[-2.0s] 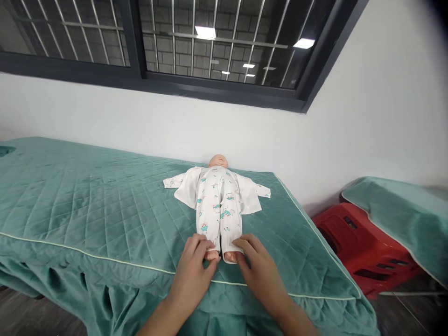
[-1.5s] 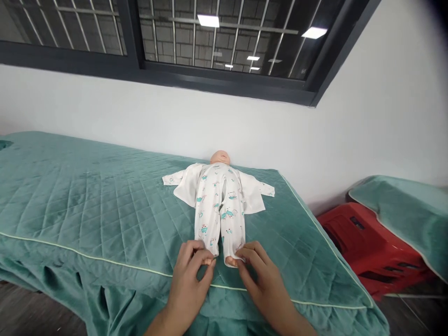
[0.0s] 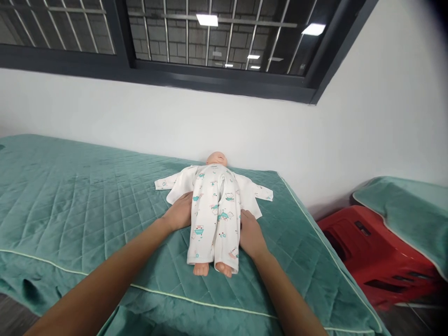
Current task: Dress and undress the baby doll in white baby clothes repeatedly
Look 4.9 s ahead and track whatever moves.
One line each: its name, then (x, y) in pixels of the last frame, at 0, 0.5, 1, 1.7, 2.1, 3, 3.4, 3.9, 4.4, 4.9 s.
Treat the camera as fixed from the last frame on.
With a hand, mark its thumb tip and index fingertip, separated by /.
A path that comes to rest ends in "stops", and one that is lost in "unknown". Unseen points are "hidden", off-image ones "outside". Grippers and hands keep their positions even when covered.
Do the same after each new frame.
white printed baby shirt: (216, 188) (215, 190) (215, 190) (213, 187) (206, 186) (212, 183) (216, 175) (216, 183) stops
left hand: (201, 212)/(206, 205) (190, 217)/(202, 221) (179, 203)/(186, 208) (175, 196)/(174, 197) (173, 194)/(174, 196) (176, 187)/(176, 190) (219, 188)/(225, 192) (211, 167)/(208, 168) (208, 163)/(211, 160) (210, 168)/(211, 166)
right hand: (232, 219)/(232, 223) (233, 220)/(232, 224) (250, 220)/(244, 219) (256, 194)/(255, 198) (231, 187)/(232, 191) (222, 168)/(221, 169) (224, 167)/(224, 168) (219, 167)/(226, 167) (225, 169)/(226, 170) (225, 168)/(225, 169)

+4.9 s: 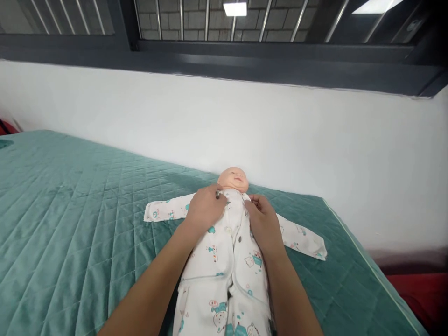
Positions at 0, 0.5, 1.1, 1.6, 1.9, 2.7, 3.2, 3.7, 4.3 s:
left hand: (221, 196)/(224, 190) (227, 184)/(231, 184) (233, 188)/(236, 193) (235, 191)/(239, 193) (235, 192)/(239, 193) (241, 198)/(241, 191) (230, 200)/(240, 187) (233, 195)/(241, 188) (231, 199)/(239, 190)
right hand: (246, 200)/(244, 200) (245, 199)/(245, 200) (245, 196)/(241, 196) (241, 193)/(237, 190) (240, 196)/(237, 191) (236, 203)/(236, 195) (233, 202)/(237, 196) (234, 201)/(238, 196) (243, 198)/(240, 195)

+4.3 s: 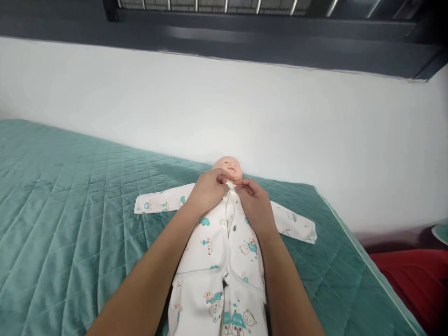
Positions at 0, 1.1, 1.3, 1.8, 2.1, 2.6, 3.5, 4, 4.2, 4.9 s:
left hand: (225, 187)/(234, 179) (229, 179)/(232, 181) (229, 181)/(232, 184) (227, 178)/(234, 181) (219, 192)/(224, 197) (224, 203)/(225, 206) (225, 204)/(228, 202) (230, 209)/(222, 203) (229, 208)/(225, 202) (221, 209)/(220, 201)
right hand: (238, 186)/(234, 184) (239, 188)/(228, 182) (236, 188)/(229, 184) (244, 188)/(239, 183) (227, 214)/(234, 212) (233, 212)/(235, 214) (232, 210)/(231, 205) (224, 219)/(226, 207) (221, 219)/(227, 207) (221, 220)/(224, 206)

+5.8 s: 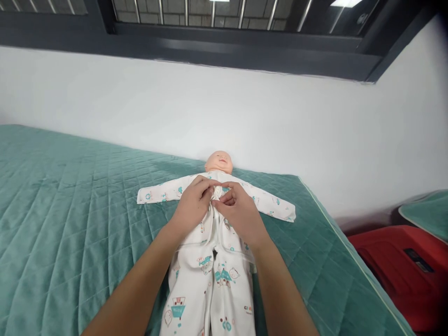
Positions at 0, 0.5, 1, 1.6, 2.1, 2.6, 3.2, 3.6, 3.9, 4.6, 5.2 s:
left hand: (211, 188)/(222, 187) (210, 190)/(221, 194) (212, 188)/(218, 186) (215, 210)/(212, 213) (220, 209)/(218, 211) (219, 210)/(217, 211) (220, 220)/(216, 211) (211, 218)/(216, 212) (209, 216)/(215, 211) (212, 209)/(212, 205) (219, 196)/(225, 186)
right hand: (216, 200)/(220, 186) (215, 200)/(222, 180) (217, 201)/(222, 182) (225, 209)/(235, 222) (223, 205)/(226, 222) (222, 206)/(224, 226) (224, 204)/(218, 215) (220, 209)/(218, 221) (219, 214)/(219, 221) (233, 200)/(232, 199) (221, 202)/(220, 183)

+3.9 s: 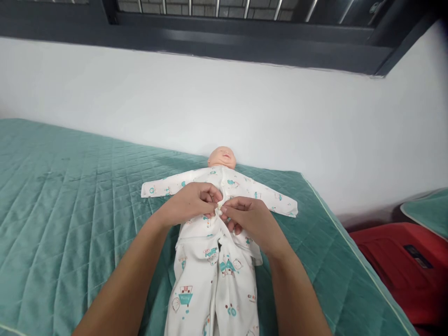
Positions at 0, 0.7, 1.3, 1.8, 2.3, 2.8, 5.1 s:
white printed baby shirt: (220, 203) (220, 203) (217, 202) (216, 205) (215, 203) (219, 201) (207, 230)
left hand: (214, 209)/(220, 205) (217, 203)/(217, 199) (224, 190)/(230, 181) (226, 185)/(226, 179) (220, 177)/(225, 167) (221, 177)/(226, 167) outside
right hand: (223, 207)/(223, 214) (237, 194)/(236, 193) (225, 197)/(224, 178) (224, 195)/(224, 177) (223, 176)/(221, 169) (223, 178)/(220, 168) outside

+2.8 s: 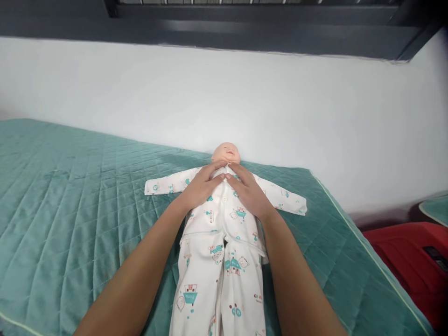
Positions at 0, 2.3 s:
white printed baby shirt: (225, 200) (212, 230)
left hand: (226, 174)/(231, 163) outside
right hand: (228, 175)/(225, 165) outside

